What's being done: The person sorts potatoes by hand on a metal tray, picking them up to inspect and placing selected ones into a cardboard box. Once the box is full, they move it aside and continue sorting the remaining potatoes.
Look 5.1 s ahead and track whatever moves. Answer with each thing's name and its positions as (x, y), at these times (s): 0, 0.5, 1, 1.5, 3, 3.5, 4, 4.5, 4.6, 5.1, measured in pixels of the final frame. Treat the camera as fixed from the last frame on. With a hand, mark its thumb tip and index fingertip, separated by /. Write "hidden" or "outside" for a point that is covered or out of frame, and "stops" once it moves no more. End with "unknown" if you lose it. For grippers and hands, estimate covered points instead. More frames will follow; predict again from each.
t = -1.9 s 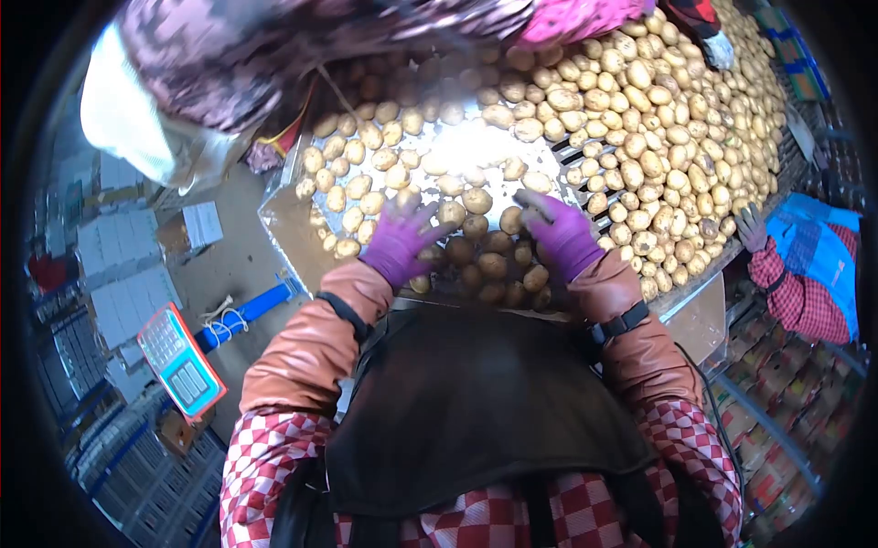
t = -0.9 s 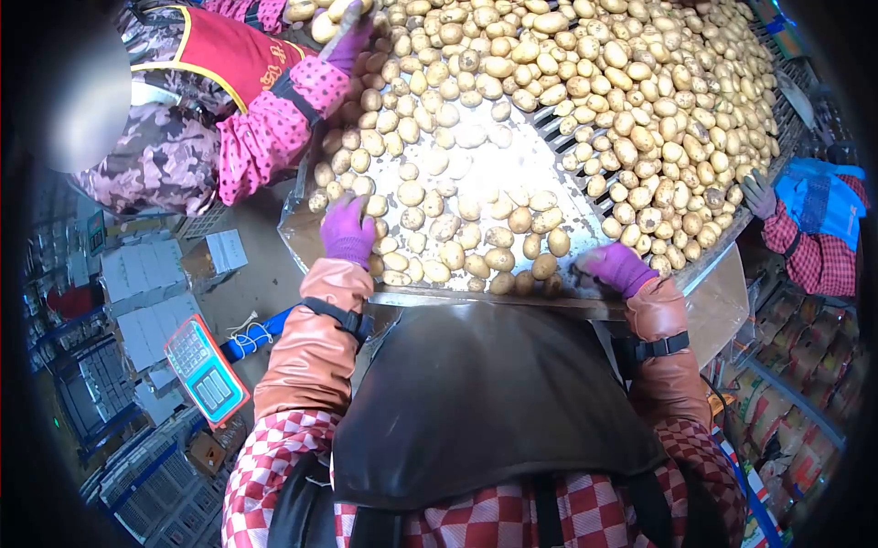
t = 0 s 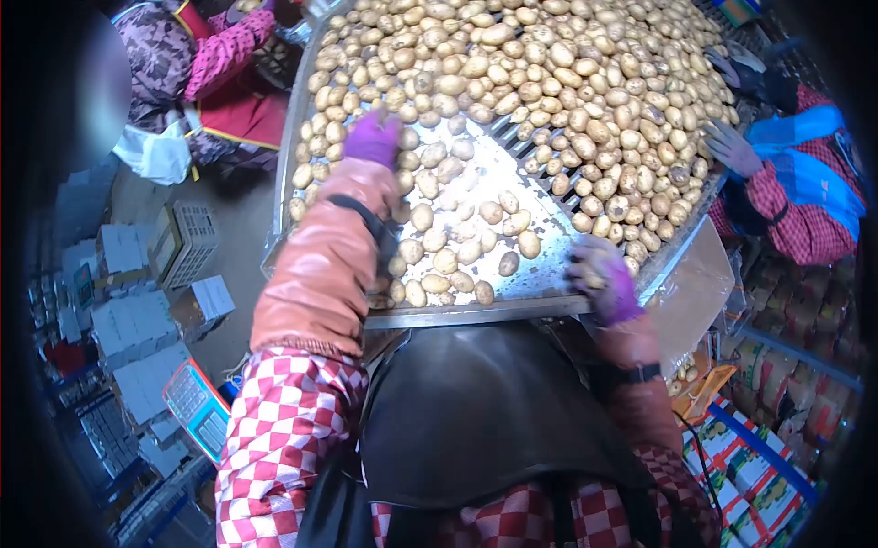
large pale potato: hidden hidden hidden (497, 100) (497, 100) (497, 100) (497, 100) (451, 153) (524, 249) (668, 295)
left hand: (396, 120)/(385, 109) (437, 231)/(432, 195) (382, 284)/(376, 264) (382, 230)/(381, 204) (436, 254)/(428, 212) (381, 173)/(374, 158) (466, 113)/(452, 97) (461, 160)/(440, 143) (503, 232)/(499, 209) (514, 231)/(520, 211)
right hand: (595, 250)/(586, 238) (606, 247)/(613, 224) (544, 233)/(563, 197) (479, 256)/(474, 232) (477, 227)/(470, 196) (553, 198)/(574, 168) (556, 238)/(572, 204) (537, 255)/(525, 231) (543, 253)/(528, 233) (655, 289)/(674, 277)

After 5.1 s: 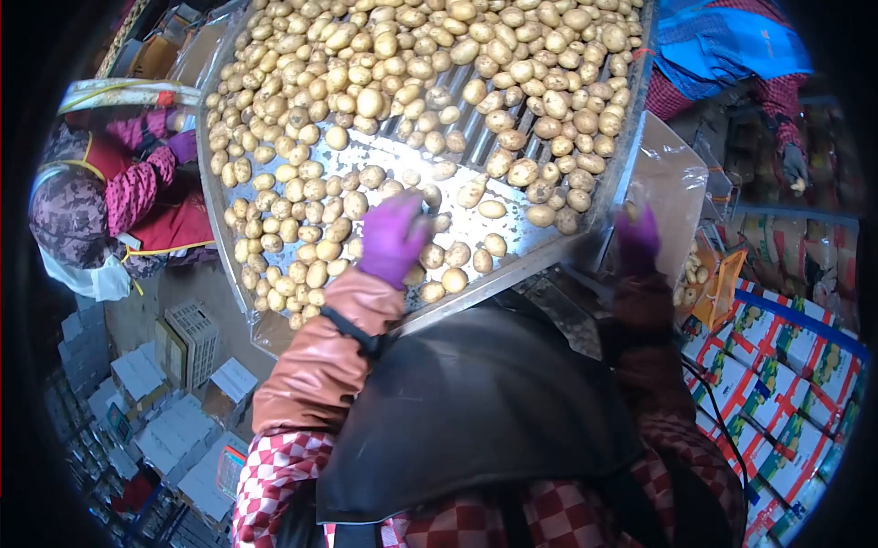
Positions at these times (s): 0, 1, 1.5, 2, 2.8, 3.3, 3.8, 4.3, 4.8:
large pale potato: (631, 212) (722, 296) hidden hidden hidden hidden hidden hidden hidden
oval tan potato: (540, 215) (540, 215) (541, 220) (663, 202) hidden hidden hidden hidden hidden
small brownish potato: hidden (519, 141) (518, 169) (452, 210) hidden hidden hidden hidden hidden
left hand: (426, 222)/(425, 201) (536, 183)/(543, 165) (529, 199)/(518, 172) (449, 287)/(447, 244) (343, 323)/(341, 302) (279, 312)/(267, 299) (311, 301)/(293, 287) (311, 281)/(303, 271) (350, 235)/(333, 212)
right hand: (612, 213)/(630, 192) (741, 293)/(733, 280) (623, 230)/(600, 214) (652, 211)/(645, 194) (446, 248)/(437, 217) (499, 246)/(514, 213) (480, 182)/(492, 147) (463, 191)/(459, 164) (412, 218)/(398, 207)

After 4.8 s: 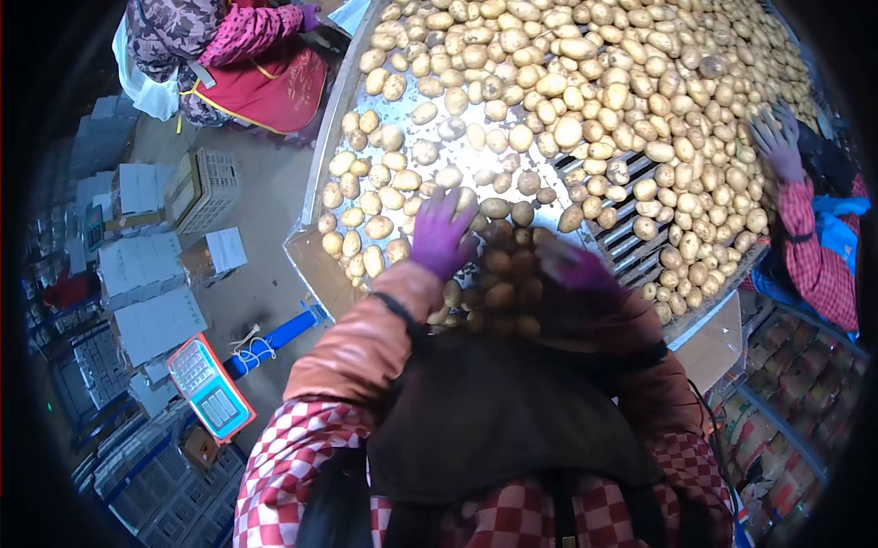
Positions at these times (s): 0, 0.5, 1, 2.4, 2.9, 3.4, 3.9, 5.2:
smooth yellow potato: hidden hidden (553, 272) (615, 338) (639, 354) (648, 372) (647, 391) hidden
large blemished potato: (568, 132) (568, 132) (520, 180) (556, 225) (609, 300) (621, 308) (631, 333) hidden
left hand: (475, 236)/(476, 206) (366, 170)/(372, 153) (551, 214)/(544, 188) (586, 288)/(584, 233) (624, 341)/(642, 306) (638, 355)/(650, 316) (658, 354)/(659, 337) (493, 309)/(513, 280)
right hand: (548, 270)/(539, 249) (523, 292)/(514, 267) (566, 276)/(549, 249) (629, 323)/(613, 287) (654, 335)/(644, 312) (680, 357)/(654, 332) (676, 373)/(648, 357) (698, 366)/(693, 347)

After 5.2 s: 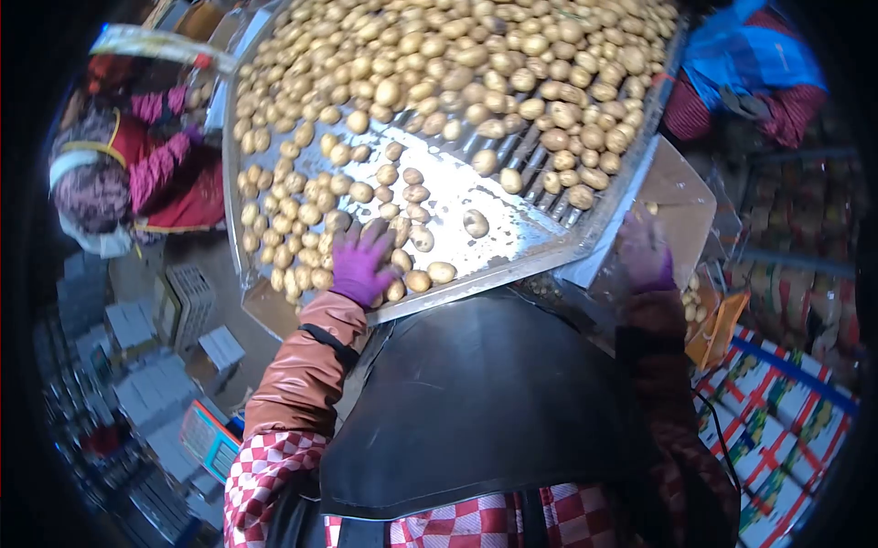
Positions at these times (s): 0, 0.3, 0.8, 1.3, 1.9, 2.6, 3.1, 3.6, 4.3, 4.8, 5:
round potato with dark spots: (475, 223) (475, 223) (438, 218) (426, 207) (441, 211) (594, 203) (641, 268) hidden hidden hidden hidden
left hand: (393, 267)/(392, 231) (328, 275)/(318, 259) (367, 273)/(357, 240) (398, 218)/(383, 207) (367, 271)/(363, 243) (348, 265)/(342, 248) (371, 250)/(365, 219) (385, 244)/(379, 212) (358, 272)/(344, 245) (292, 182)/(270, 172) (340, 188)/(323, 163)
right hand: (654, 224)/(638, 209) (485, 232)/(490, 194) (402, 246)/(387, 194) (399, 241)/(385, 192) (413, 243)/(403, 193) (543, 217)/(550, 188) (670, 257)/(649, 253) (692, 242)/(678, 230) (422, 262)/(433, 231) (371, 209)/(375, 205) (353, 137)/(354, 118)

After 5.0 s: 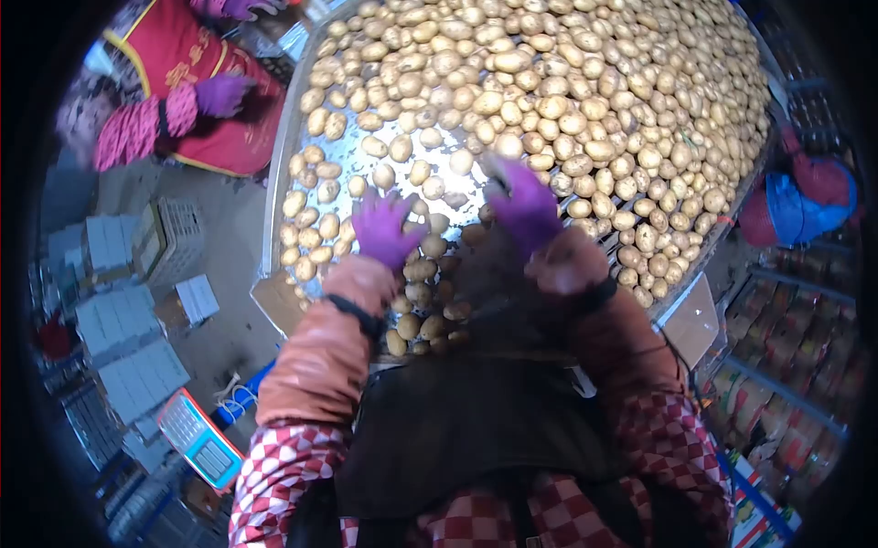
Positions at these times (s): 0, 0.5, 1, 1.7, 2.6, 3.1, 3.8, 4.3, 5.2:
pale oval potato: (509, 147) (528, 255) (566, 257) (662, 363) hidden hidden hidden hidden hidden
plastic-lined cardboard box: (689, 322) (689, 322) (689, 322) (689, 322) (695, 405) (684, 391) (616, 416) stops
left hand: (422, 230)/(410, 194) (413, 292)/(399, 254) (437, 278)/(428, 239) (422, 205)/(408, 172) (447, 277)/(455, 235) (454, 298)/(469, 258) (381, 315)/(373, 292) (367, 313)/(359, 295) (419, 324)/(411, 296)
right hand: (480, 206)/(483, 179) (523, 253)/(518, 240) (578, 248)/(592, 221) (658, 373)/(646, 355) (602, 412)/(622, 407) (599, 354)/(603, 353) (577, 381)/(573, 369) (495, 306)/(509, 281) (456, 245)/(460, 203)

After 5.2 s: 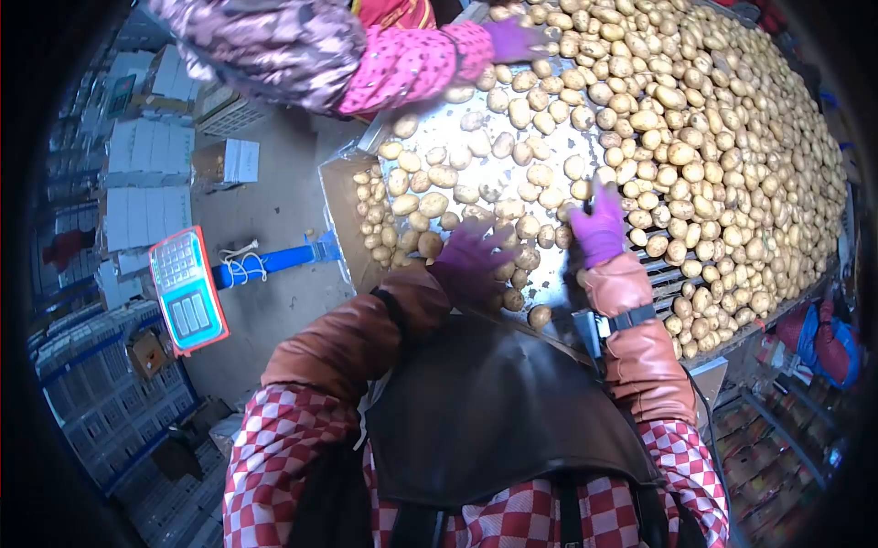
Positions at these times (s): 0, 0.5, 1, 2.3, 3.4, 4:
small yellow potato: hidden hidden hidden (561, 328) (605, 237) (558, 296)
left hand: (498, 269)/(508, 239) (491, 275)/(499, 259) (490, 148)/(480, 137) (547, 266)/(545, 243) (449, 262)/(451, 237) (524, 227)/(536, 189)
right hand: (565, 216)/(585, 183) (560, 266)/(573, 233) (548, 311)/(553, 285) (582, 321)/(577, 295) (610, 233)/(623, 213) (549, 301)/(552, 271)

